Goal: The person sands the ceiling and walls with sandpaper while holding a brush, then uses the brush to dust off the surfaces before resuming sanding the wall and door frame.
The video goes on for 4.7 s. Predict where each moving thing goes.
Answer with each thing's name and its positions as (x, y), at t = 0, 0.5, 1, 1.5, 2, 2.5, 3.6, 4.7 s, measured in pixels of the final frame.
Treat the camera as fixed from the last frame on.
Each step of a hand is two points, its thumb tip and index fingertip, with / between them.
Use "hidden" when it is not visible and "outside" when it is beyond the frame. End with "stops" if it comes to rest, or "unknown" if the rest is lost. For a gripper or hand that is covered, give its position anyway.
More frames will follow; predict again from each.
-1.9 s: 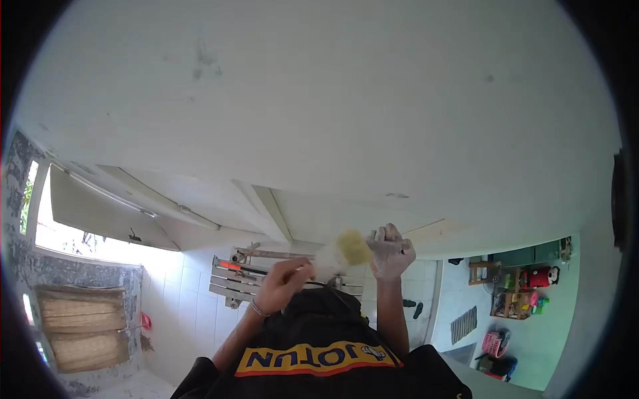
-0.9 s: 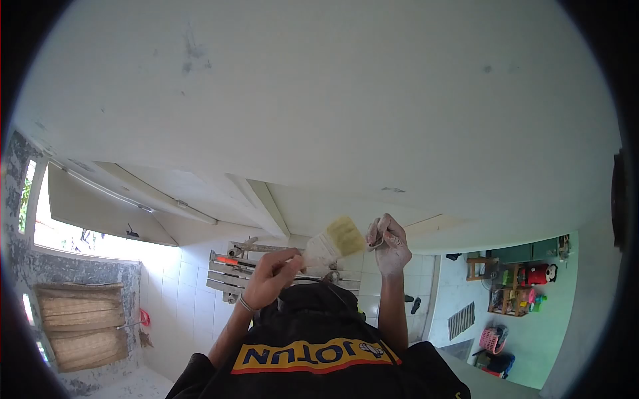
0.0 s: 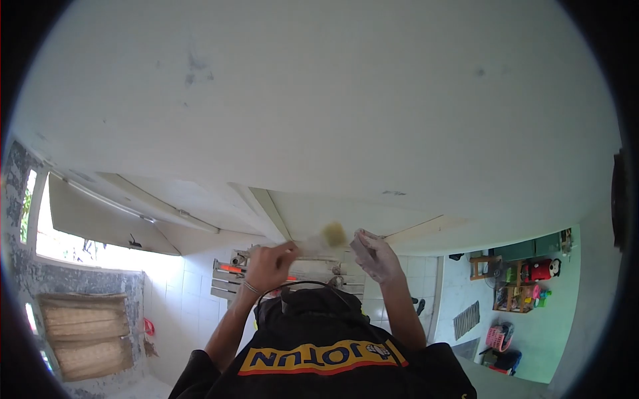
paintbrush with yellow bristles: (321, 241) (334, 262) (305, 235) (331, 249) (314, 259) (285, 263) (290, 256) (316, 255)
folded gray sandpaper: (362, 251) (363, 259) (355, 249) (367, 255) (449, 228) (487, 212) (476, 210) (381, 194)
left hand: (294, 254)/(294, 255) (295, 265)/(295, 263) (284, 259)/(283, 257) (300, 261)/(298, 260) (294, 274)/(289, 276) (269, 279)/(265, 280) (273, 267)/(267, 274) (300, 267)/(293, 276)
right hand: (365, 229)/(358, 235) (362, 237)/(357, 244) (362, 255)/(352, 230) (367, 264)/(362, 235) (449, 225)/(449, 223) (484, 210)/(484, 209) (476, 213)/(476, 210) (374, 204)/(373, 200)

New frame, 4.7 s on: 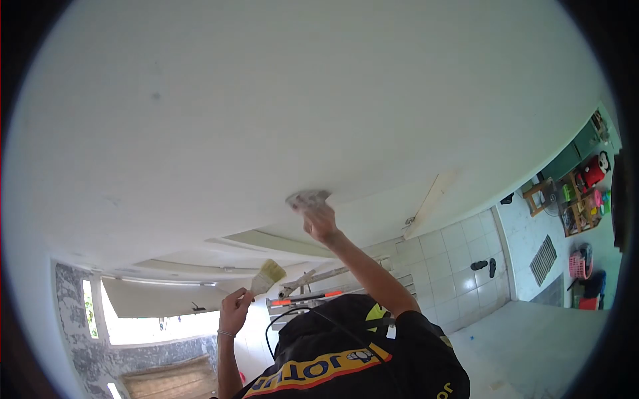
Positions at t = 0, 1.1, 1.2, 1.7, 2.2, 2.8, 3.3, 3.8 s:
paintbrush with yellow bristles: (265, 279) (270, 270) (275, 263) (276, 256) (248, 259) (226, 241) (216, 248) (187, 236)
folded gray sandpaper: (309, 199) (402, 143) (365, 135) (328, 173) (363, 131) (330, 143) (370, 110) (434, 77)
left hand: (248, 294)/(250, 302) (253, 284)/(257, 295) (256, 275)/(259, 287) (256, 271)/(259, 284) (232, 276)/(240, 288) (212, 262)/(222, 274) (199, 269)/(213, 282) (173, 260)/(187, 273)
right hand: (308, 212)/(300, 210) (381, 160)/(376, 157) (353, 161)/(354, 159) (334, 186)/(327, 187) (340, 161)/(337, 161) (330, 172)/(327, 164) (363, 137)/(359, 132) (424, 100)/(427, 87)

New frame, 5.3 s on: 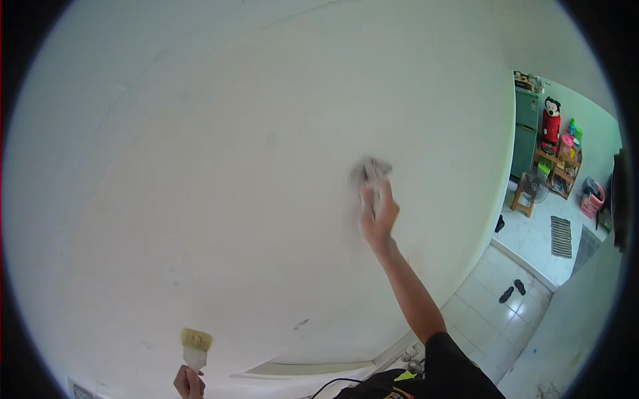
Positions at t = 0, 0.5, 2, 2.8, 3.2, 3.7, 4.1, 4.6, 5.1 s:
paintbrush with yellow bristles: (195, 352) (206, 343) (210, 348) (218, 337) (222, 332) (217, 346) (219, 344) (220, 342) (231, 334)
folded gray sandpaper: (370, 172) (385, 182) (372, 236) (360, 275) (340, 264) (365, 255) (391, 228) (407, 222) (399, 235)
left hand: (190, 368)/(202, 375) (201, 360)/(212, 367) (207, 364)/(218, 373) unknown
right hand: (364, 191)/(365, 186) (378, 202)/(380, 191) (369, 252)/(371, 248) (360, 279)/(361, 276) (337, 279)/(336, 268) (370, 263)/(370, 261) (386, 244)/(390, 237) (391, 238)/(395, 231) (382, 251)/(389, 243)

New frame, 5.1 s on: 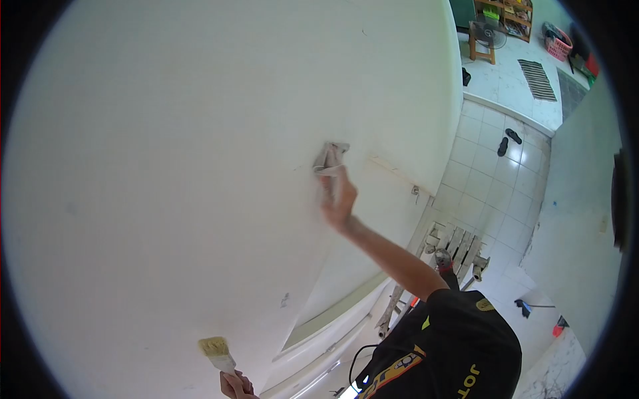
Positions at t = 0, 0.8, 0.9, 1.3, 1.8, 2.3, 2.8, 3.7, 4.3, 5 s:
paintbrush with yellow bristles: (221, 357) (237, 343) (241, 342) (255, 328) (270, 327) (290, 325) (315, 313) (341, 275) (358, 260) (360, 279)
folded gray sandpaper: (330, 159) (331, 231) (352, 175) (334, 219) (342, 200) (334, 241) (448, 236) (363, 114) (353, 152) (357, 141)
left hand: (228, 373)/(239, 376) (243, 359)/(253, 363) (246, 358)/(256, 362) (256, 343)/(266, 346) (272, 342)/(279, 346) (283, 339)/(292, 345) (302, 326)/(309, 334) (340, 283)/(347, 295) (357, 275)/(366, 281) (357, 291)/(364, 298)
right hand: (321, 188)/(323, 177) (332, 244)/(330, 234) (348, 190)/(352, 188) (335, 234)/(334, 231) (342, 213)/(344, 207) (333, 254)/(334, 248) (451, 239)/(451, 236) (361, 131)/(362, 126) (361, 167)/(359, 167) (356, 152)/(354, 151)

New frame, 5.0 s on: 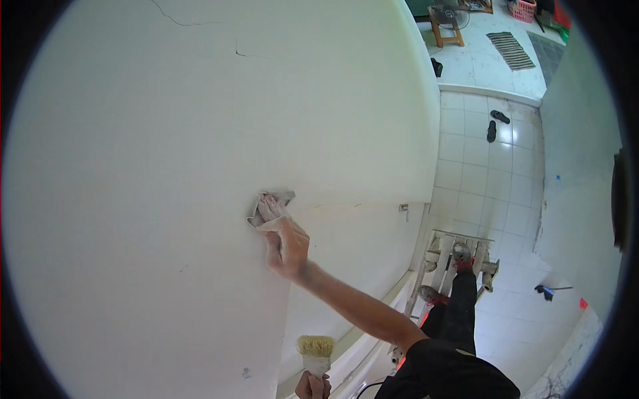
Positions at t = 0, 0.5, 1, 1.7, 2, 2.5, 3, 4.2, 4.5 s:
paintbrush with yellow bristles: (316, 358) (317, 360) (320, 353) (328, 355) (319, 361) (314, 369) (320, 370) (322, 367) (327, 364)
folded gray sandpaper: (269, 210) (296, 225) (294, 203) (292, 230) (287, 249) (288, 284) (285, 230) (305, 195) (307, 192)
left hand: (311, 373)/(323, 377) (313, 375)/(323, 378) (316, 368)/(325, 374) (322, 366)/(330, 372) (315, 374)/(324, 379) (314, 380)/(324, 387) (321, 383)/(329, 387) (318, 380)/(328, 386) (323, 377)/(332, 378)
right hand: (270, 224)/(266, 224) (297, 236)/(296, 238) (292, 229)/(291, 219) (294, 245)/(292, 245) (288, 270)/(286, 261) (291, 292)/(288, 287) (287, 254)/(284, 243) (304, 208)/(303, 209) (307, 205)/(306, 208)

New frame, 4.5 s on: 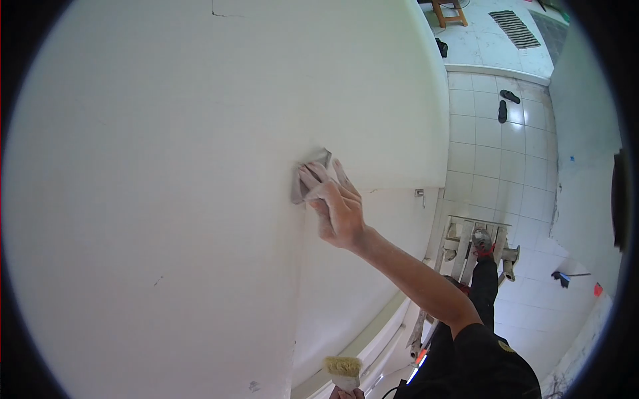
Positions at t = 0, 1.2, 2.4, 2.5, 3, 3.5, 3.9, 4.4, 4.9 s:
paintbrush with yellow bristles: (343, 376) (354, 358) (354, 360) (352, 362) (348, 362) (348, 358) (350, 353) (353, 352) (361, 354)
folded gray sandpaper: (312, 176) (332, 153) (333, 179) (304, 171) (305, 176) (302, 175) (299, 177) (317, 177) (304, 174)
left hand: (339, 391)/(350, 391) (350, 375)/(361, 372) (344, 377)/(357, 374) (348, 379)/(359, 377) (338, 378)/(349, 380) (345, 374)/(349, 363) (343, 369)/(352, 365) (345, 367)/(353, 370) (351, 369)/(359, 374)
right hand: (313, 192)/(312, 197) (332, 161)/(331, 166) (336, 195)/(333, 197) (308, 191)/(303, 194) (310, 194)/(307, 198) (308, 190)/(310, 194) (310, 191)/(306, 197) (319, 193)/(321, 197) (306, 194)/(308, 200)

